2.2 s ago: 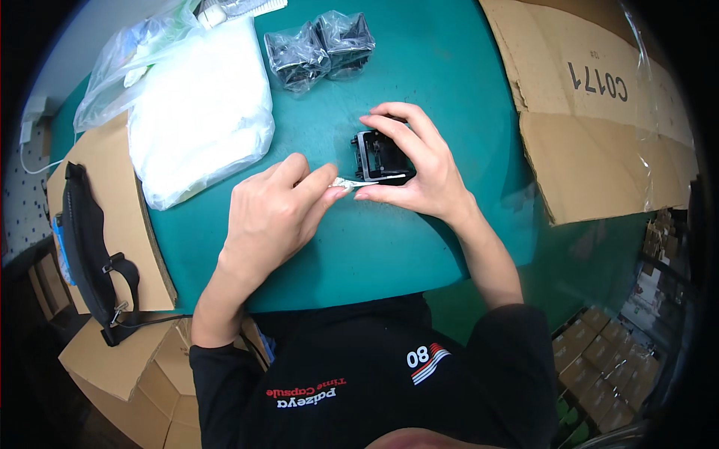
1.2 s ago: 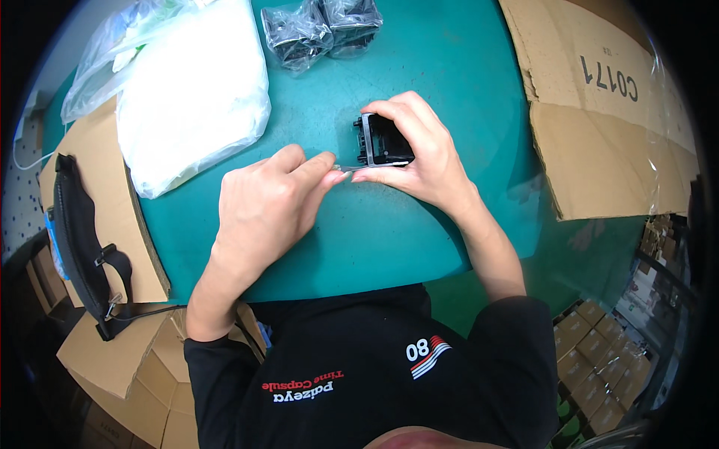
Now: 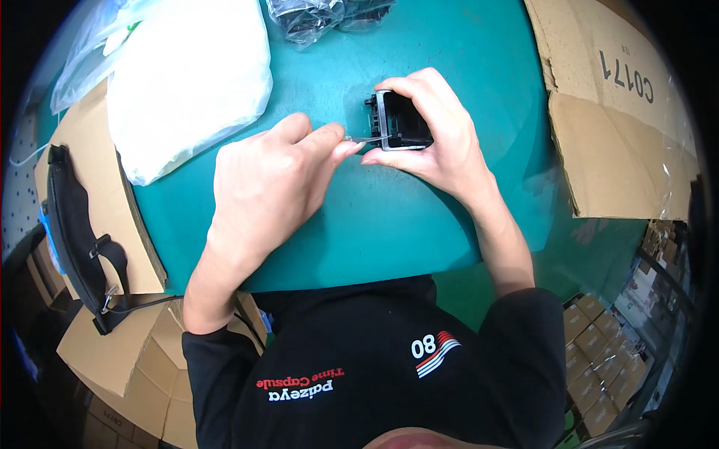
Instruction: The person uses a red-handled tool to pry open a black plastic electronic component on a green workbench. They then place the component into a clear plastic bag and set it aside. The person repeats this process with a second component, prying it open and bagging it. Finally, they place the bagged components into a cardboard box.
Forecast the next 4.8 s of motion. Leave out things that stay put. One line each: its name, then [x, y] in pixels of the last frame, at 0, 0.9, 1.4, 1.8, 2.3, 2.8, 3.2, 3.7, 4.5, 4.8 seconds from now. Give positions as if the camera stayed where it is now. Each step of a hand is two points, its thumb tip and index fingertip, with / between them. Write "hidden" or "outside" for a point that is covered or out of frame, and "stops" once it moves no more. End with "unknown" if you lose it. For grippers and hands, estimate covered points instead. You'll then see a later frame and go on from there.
red-handled craft knife: [354, 139] [353, 151] [350, 121] [349, 110] [333, 83] [347, 108] [368, 130] [368, 138] [375, 150] [352, 142]
black plastic housing: [399, 120] [398, 121] [397, 124] [397, 124] [398, 124] [405, 139] [394, 170] [395, 177] [398, 179] [408, 154]
left hand: [344, 151]/[335, 142] [347, 158]/[336, 151] [341, 126]/[323, 121] [343, 119]/[324, 116] [327, 92]/[307, 94] [336, 122]/[345, 100] [347, 141]/[367, 116] [347, 146]/[364, 123] [346, 160]/[366, 134] [334, 156]/[345, 119]
right hand: [365, 161]/[382, 92] [365, 158]/[382, 90] [364, 161]/[393, 92] [363, 162]/[392, 92] [364, 163]/[391, 87] [426, 185]/[410, 82] [442, 224]/[383, 103] [451, 238]/[383, 112] [458, 232]/[382, 115] [435, 239]/[417, 98]

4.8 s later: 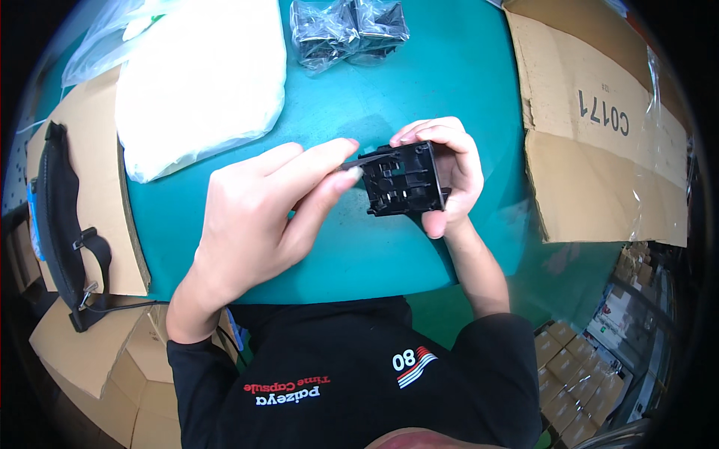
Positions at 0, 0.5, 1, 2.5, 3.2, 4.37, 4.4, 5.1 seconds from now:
red-handled craft knife: [357, 164] [349, 186] [325, 161] [228, 209] [373, 177] [375, 190] [376, 192] [339, 183]
black plastic housing: [402, 180] [387, 194] [400, 165] [390, 169] [408, 153] [407, 167] [413, 162] [405, 174]
left hand: [339, 175]/[354, 143] [363, 182]/[370, 158] [342, 173]/[342, 147] [339, 178]/[341, 165] [358, 182]/[369, 147] [370, 195]/[363, 164] [372, 197]/[364, 164] [376, 228]/[373, 138]
right hand: [421, 255]/[413, 131] [362, 252]/[383, 145] [391, 244]/[426, 131] [359, 214]/[379, 160] [470, 112]/[383, 110] [477, 134]/[376, 115] [485, 140]/[383, 111] [370, 207]/[412, 124]

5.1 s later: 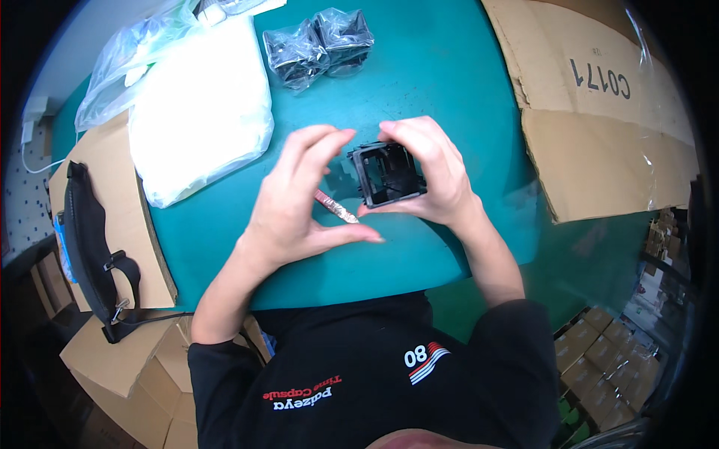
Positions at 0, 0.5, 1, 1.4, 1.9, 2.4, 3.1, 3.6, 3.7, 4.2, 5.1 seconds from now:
black plastic housing: [388, 173] [384, 176] [377, 190] [378, 194] [382, 202] [383, 201] [380, 197] [380, 202] [378, 204] [387, 205] [388, 130]
left hand: [371, 228]/[351, 144] [358, 214]/[349, 161] [345, 220]/[363, 185] [341, 228]/[355, 187] [341, 232]/[357, 201] [341, 228]/[358, 195] [342, 219]/[360, 183] [341, 221]/[360, 189] [341, 222]/[359, 189] [336, 224]/[360, 193] [336, 164]/[317, 142]
right hand: [363, 208]/[381, 125] [372, 227]/[393, 126] [368, 219]/[382, 144] [370, 220]/[384, 150] [373, 223]/[390, 159] [371, 221]/[391, 157] [371, 216]/[390, 155] [372, 216]/[389, 160] [371, 216]/[387, 160] [373, 215]/[398, 162] [397, 149]/[404, 101]

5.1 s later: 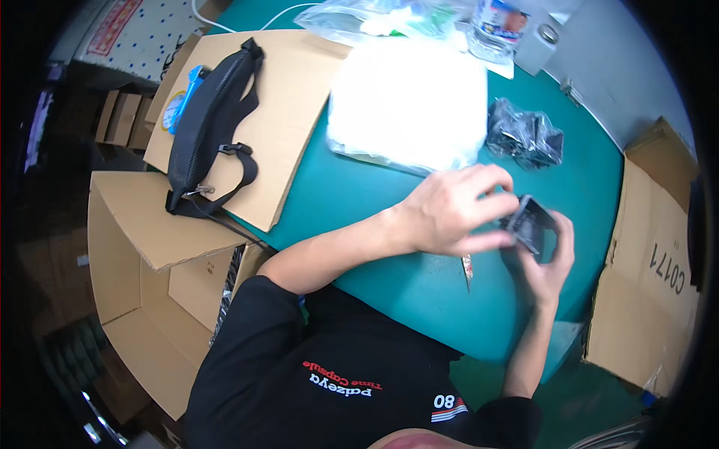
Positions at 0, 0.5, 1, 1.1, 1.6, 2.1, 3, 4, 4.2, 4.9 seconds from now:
black plastic housing: [528, 224] [544, 210] [538, 206] stops
clear plastic bag: hidden hidden hidden [420, 156] [480, 262] [490, 231] [484, 242] [496, 250] [503, 240] [512, 250]
left hand: [498, 227]/[499, 204] [456, 141]/[445, 117] [444, 135]/[432, 127] [431, 132]/[427, 125] [468, 253]/[477, 249] [456, 183]/[456, 183] [492, 246]/[470, 225] [484, 229]/[483, 227] [488, 225]/[497, 211] [502, 255]/[513, 222]
right hand: [519, 240]/[547, 211] [541, 225]/[567, 195] [548, 223]/[572, 206] [547, 225]/[571, 210] [455, 273]/[497, 236] [542, 220]/[520, 225] [453, 269]/[483, 245] [507, 250]/[518, 253] [510, 252]/[520, 255] [542, 244]/[548, 248]

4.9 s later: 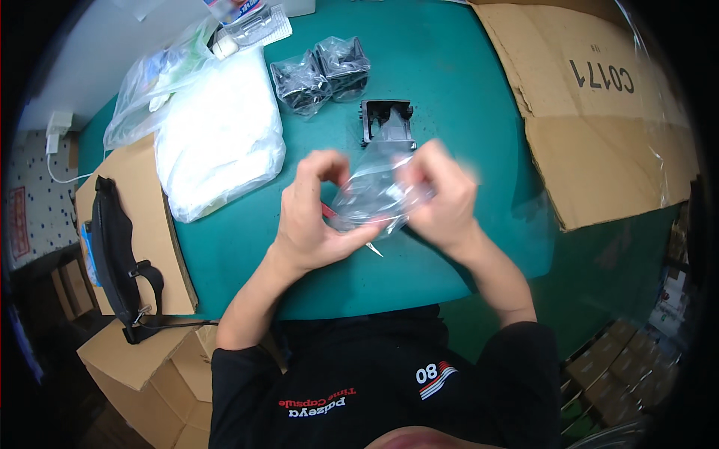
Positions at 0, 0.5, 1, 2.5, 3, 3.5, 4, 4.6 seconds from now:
black plastic housing: [386, 123] [380, 156] [366, 184] [395, 124] [387, 169] [400, 160] [387, 145] [391, 123]
clear plastic bag: [376, 191] [438, 113] [374, 142] [393, 127] [386, 171] [400, 157] [388, 144] [393, 123]
pair of bagged black housings: [320, 75] [320, 75] [320, 75] [320, 75] [320, 75] [320, 75] [320, 75] [325, 120]
left hand: [372, 203]/[349, 168] [366, 183]/[364, 156] [363, 202]/[352, 167] [350, 180]/[351, 165] [351, 165]/[349, 158] [385, 192]/[386, 160] [338, 123]/[339, 86] [335, 143]/[337, 123]
right hand: [413, 160]/[418, 160] [470, 104]/[463, 87] [403, 144]/[386, 122] [405, 130]/[421, 140] [420, 169]/[403, 120] [404, 160]/[401, 124] [390, 173]/[396, 145] [393, 150]/[398, 127]

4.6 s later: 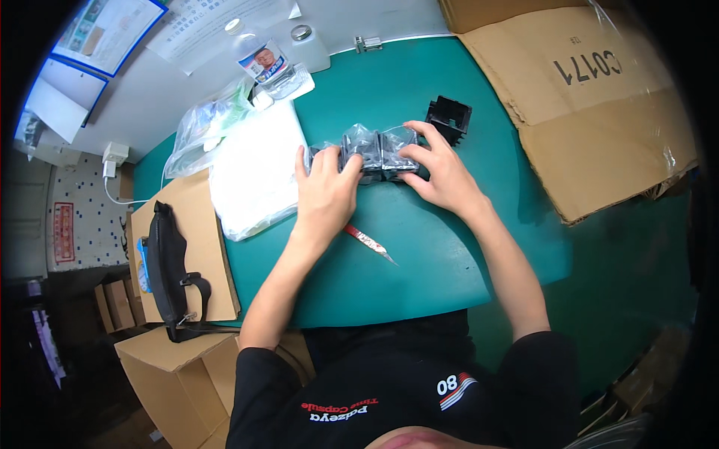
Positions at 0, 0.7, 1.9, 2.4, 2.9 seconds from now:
black plastic housing: [400, 154] [395, 157] [375, 192] [199, 397] [226, 340]
clear plastic bag: [400, 153] [395, 155] [375, 192] [199, 397] [226, 340]
pair of bagged black housings: [345, 156] [342, 157] [299, 212] [222, 415] [237, 363]
left hand: [355, 175]/[354, 157] [337, 184]/[337, 150] [346, 241]/[335, 212] [209, 416]/[197, 403] [225, 350]/[226, 343]
right hand: [404, 176]/[404, 155] [378, 178]/[392, 122] [447, 156]/[457, 98] [429, 124]/[424, 109] [406, 131]/[401, 123]

